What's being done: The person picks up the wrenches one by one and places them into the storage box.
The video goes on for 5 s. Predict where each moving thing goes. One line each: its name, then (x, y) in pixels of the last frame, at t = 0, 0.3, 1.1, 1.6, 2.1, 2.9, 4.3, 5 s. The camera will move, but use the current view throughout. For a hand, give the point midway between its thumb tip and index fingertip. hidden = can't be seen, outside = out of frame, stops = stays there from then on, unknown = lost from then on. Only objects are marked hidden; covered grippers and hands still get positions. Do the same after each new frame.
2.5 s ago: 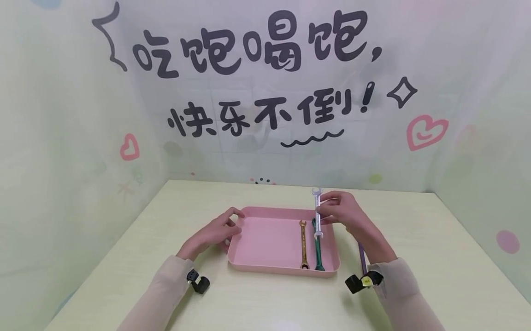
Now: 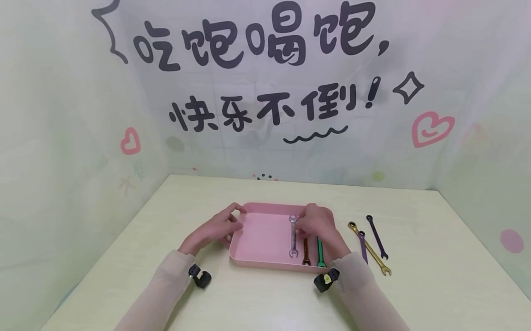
right hand: (288, 224) (292, 205) (328, 203) (349, 214) (365, 226) (370, 237) (371, 232) (370, 226)

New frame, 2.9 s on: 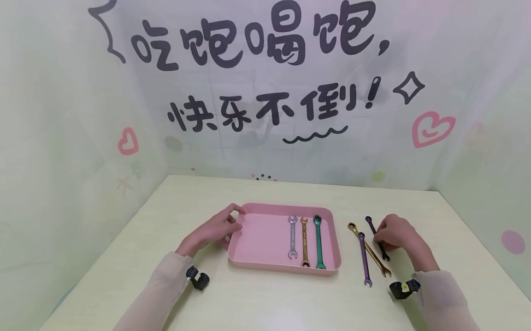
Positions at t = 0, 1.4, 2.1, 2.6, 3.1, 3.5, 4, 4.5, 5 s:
dark purple wrench: (377, 238) (380, 234) (380, 229) (375, 222) (370, 219) (363, 217) (357, 215) (347, 214) (335, 214)
right hand: (370, 238) (371, 233) (370, 227) (366, 220) (361, 217) (354, 215) (347, 213) (337, 212) (325, 213)

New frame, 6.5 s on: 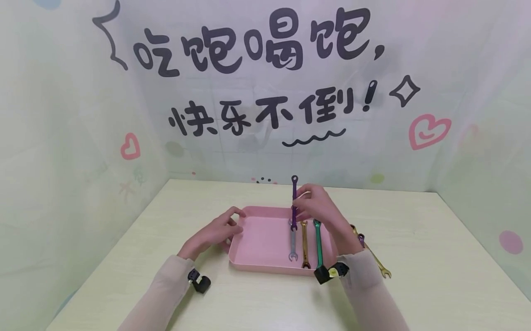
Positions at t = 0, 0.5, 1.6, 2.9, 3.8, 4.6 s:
dark purple wrench: (295, 202) (287, 214) (283, 236) (282, 240) stops
light purple wrench: (363, 244) (363, 244) (363, 244) (363, 244) (363, 244) (364, 261)
right hand: (287, 199) (278, 211) (275, 231) (303, 213) (353, 239) (355, 255)

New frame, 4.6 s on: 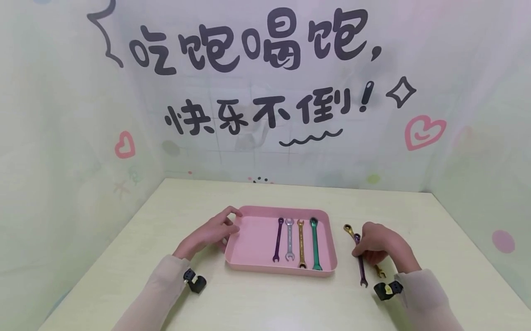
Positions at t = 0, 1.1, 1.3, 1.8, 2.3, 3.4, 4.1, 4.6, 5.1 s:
light purple wrench: (361, 260) (363, 250) (360, 243) (356, 234) (351, 231) (342, 225) (330, 221) (317, 215) (301, 211)
right hand: (350, 254) (351, 243) (348, 239) (345, 231) (339, 229) (332, 222) (320, 218) (307, 213) (292, 207)

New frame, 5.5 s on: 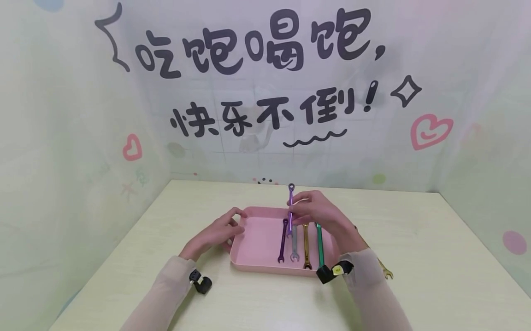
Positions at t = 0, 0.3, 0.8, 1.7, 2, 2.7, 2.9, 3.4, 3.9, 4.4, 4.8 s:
light purple wrench: (290, 211) (279, 214) (274, 227) (274, 237) stops
right hand: (281, 208) (272, 211) (267, 223) (265, 232) (265, 234) (263, 230) (263, 220) (284, 213) (322, 221) (354, 227) (362, 238)

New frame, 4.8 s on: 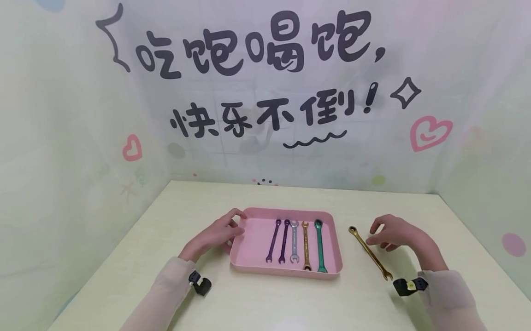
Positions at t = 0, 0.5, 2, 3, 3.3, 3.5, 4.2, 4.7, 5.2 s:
right hand: (362, 239) (359, 250) (359, 246) (359, 246) (359, 246) (359, 246) (359, 246) (359, 246) (360, 241)

